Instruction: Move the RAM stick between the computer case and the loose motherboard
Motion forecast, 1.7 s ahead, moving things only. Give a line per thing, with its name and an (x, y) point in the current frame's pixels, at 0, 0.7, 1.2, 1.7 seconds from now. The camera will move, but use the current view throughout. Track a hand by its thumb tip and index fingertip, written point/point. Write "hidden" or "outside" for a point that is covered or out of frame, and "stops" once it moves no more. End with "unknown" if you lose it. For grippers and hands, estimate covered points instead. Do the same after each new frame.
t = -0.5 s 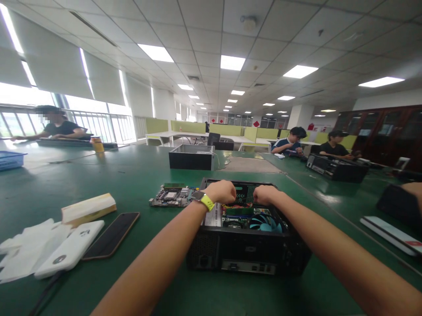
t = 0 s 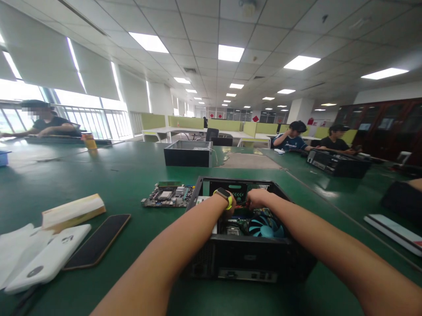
green RAM stick: hidden hidden (211, 211) (164, 270)
left hand: (234, 218)/(233, 214) (232, 225)/(228, 220) (193, 169)/(196, 168) (177, 197)/(177, 198)
right hand: (252, 211)/(249, 207) (249, 211)/(247, 209) (214, 213)/(210, 210) (182, 256)/(187, 249)

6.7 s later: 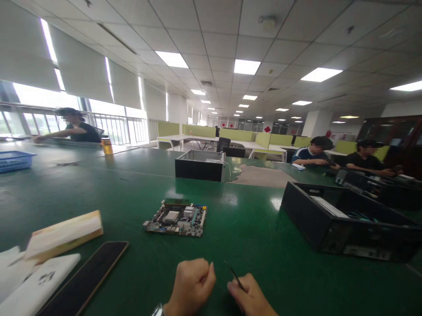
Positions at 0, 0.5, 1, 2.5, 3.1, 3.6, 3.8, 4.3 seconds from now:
green RAM stick: (235, 277) (230, 283) (256, 257) (267, 260) (263, 258) stops
motherboard: (177, 219) (180, 219) (193, 230) (239, 301) stops
left hand: (211, 263)/(202, 285) (174, 219)/(169, 214) (187, 238)/(185, 234) (216, 272)/(219, 252) (216, 274)/(219, 248) (214, 272)/(217, 248) (214, 273)/(217, 251) (213, 270)/(216, 250)
right hand: (228, 283)/(242, 304) (226, 286)/(238, 314) (247, 258)/(246, 279) (261, 262)/(250, 258) (259, 262)/(248, 261) (257, 261)/(247, 256) stops

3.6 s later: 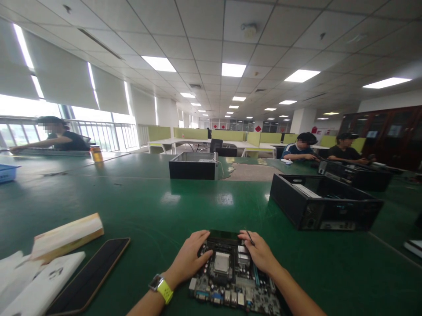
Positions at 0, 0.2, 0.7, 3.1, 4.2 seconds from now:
black open computer case with blue fan: (322, 203) (322, 203) (322, 203) (319, 200) (248, 234)
motherboard: (231, 272) (230, 274) (230, 271) (146, 205) (147, 206)
left hand: (209, 252)/(211, 234) (210, 253)/(211, 236) (208, 251)/(210, 235) (157, 212)/(158, 204) (232, 224)/(239, 221)
right hand: (246, 240)/(238, 238) (246, 240)/(239, 240) (246, 239)/(238, 237) (301, 187)/(300, 187) (245, 207)/(247, 210)

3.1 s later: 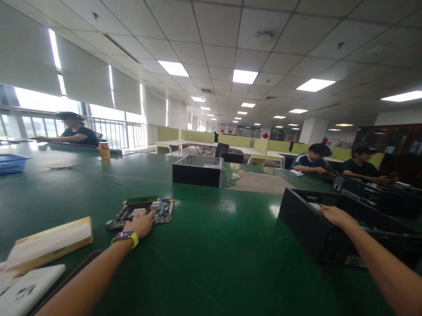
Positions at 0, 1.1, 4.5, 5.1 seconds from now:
black open computer case with blue fan: (346, 228) (269, 290) stops
left hand: (154, 221)/(156, 211) (243, 262)/(250, 255) (241, 275)/(236, 263) (246, 270)/(243, 255)
right hand: (322, 208)/(320, 207) (255, 229)/(257, 232) (268, 254)/(264, 245) (262, 261)/(263, 245)

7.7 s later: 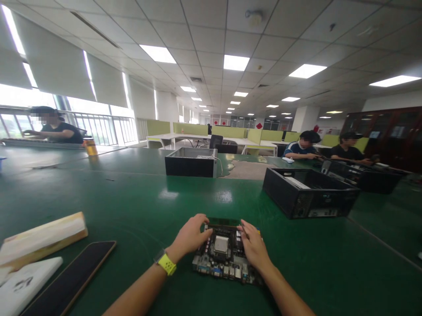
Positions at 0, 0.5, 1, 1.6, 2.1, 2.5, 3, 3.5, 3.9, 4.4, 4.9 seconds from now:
green RAM stick: (245, 231) (244, 231) (244, 231) (243, 231) (242, 231) (242, 230) (242, 231) (241, 232) (243, 232) (248, 230) (281, 205)
motherboard: (227, 252) (226, 253) (226, 254) (226, 253) (226, 253) (225, 252) (225, 253) (225, 253) (225, 253) (222, 250) (209, 228)
left hand: (211, 230)/(210, 224) (212, 235)/(210, 218) (212, 236)/(210, 220) (212, 237)/(210, 218) (212, 237)/(210, 218) (212, 236)/(211, 221) (213, 236)/(212, 222) (211, 236)/(210, 222) (218, 240)/(217, 226) (247, 286)/(249, 273) (219, 242)/(222, 234)
right hand: (242, 232)/(237, 226) (240, 232)/(237, 224) (240, 232)/(236, 226) (239, 233)/(238, 220) (240, 233)/(238, 222) (239, 232)/(237, 225) (239, 234)/(237, 222) (238, 235)/(237, 222) (240, 232)/(237, 223) (242, 227)/(238, 224) (269, 206)/(264, 207)

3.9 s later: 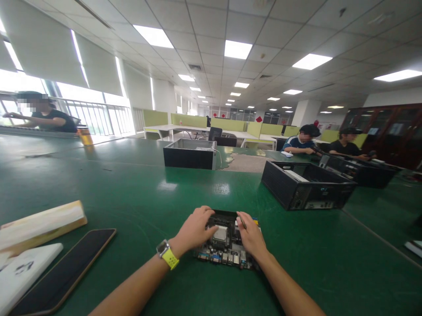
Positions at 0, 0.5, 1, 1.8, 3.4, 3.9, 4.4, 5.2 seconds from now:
green RAM stick: (242, 221) (247, 220) (281, 197) (290, 173) hidden hidden hidden hidden
black open computer case with blue fan: (306, 185) (306, 185) (306, 185) (304, 186) (240, 240) stops
motherboard: (225, 241) (222, 238) (209, 217) (146, 192) stops
left hand: (218, 228)/(217, 216) (246, 271)/(248, 259) (219, 231)/(222, 223) (155, 196)/(158, 191) (221, 213)/(223, 212) (219, 224)/(221, 225) (225, 230)/(223, 226) (221, 234)/(219, 225)
right hand: (239, 221)/(236, 213) (242, 217)/(237, 214) (269, 197)/(263, 199) (293, 175)/(292, 176) (246, 212)/(250, 210) (247, 215)/(245, 214) (245, 219)/(245, 213) (247, 222)/(247, 213)

